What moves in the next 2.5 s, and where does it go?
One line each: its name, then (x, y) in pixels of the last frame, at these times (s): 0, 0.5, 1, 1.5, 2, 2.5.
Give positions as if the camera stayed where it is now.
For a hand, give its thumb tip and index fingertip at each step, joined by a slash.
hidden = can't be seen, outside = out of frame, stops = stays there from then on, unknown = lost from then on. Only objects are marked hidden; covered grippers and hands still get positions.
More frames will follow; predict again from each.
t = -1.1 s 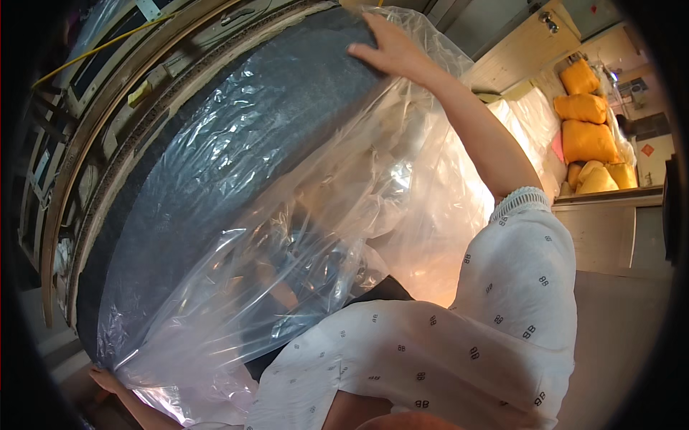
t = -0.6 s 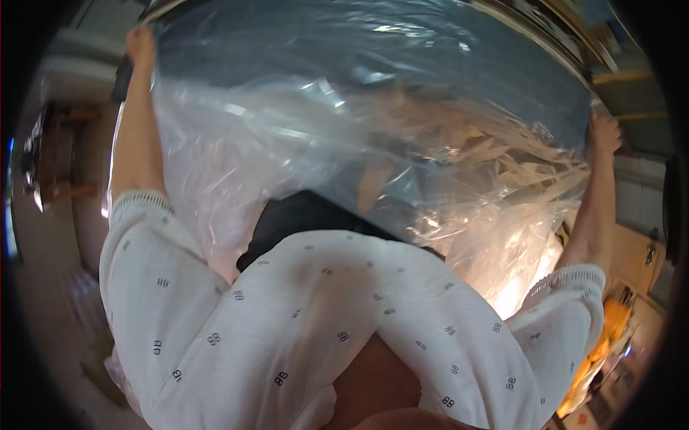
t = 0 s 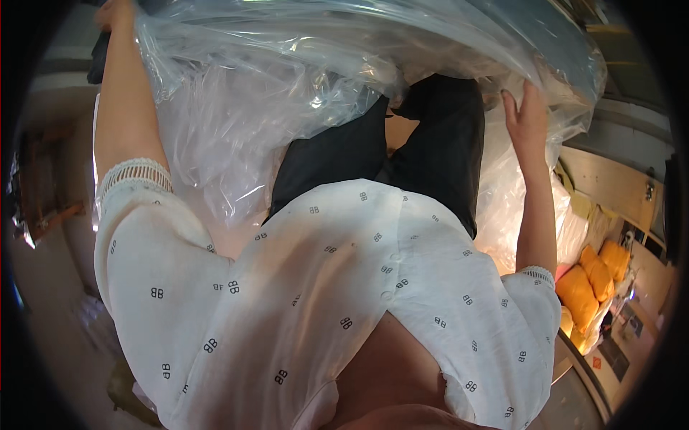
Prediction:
large clear plastic sheet: (334, 64) (308, 44) (362, 46) (520, 96) (423, 61) (417, 53)
left hand: (108, 4)/(108, 9) outside (104, 10)/(107, 11) outside (91, 38)/(89, 39) (93, 38)/(91, 39)
right hand: (493, 98)/(502, 86) (478, 111)/(474, 107) (507, 124)/(520, 117) unknown

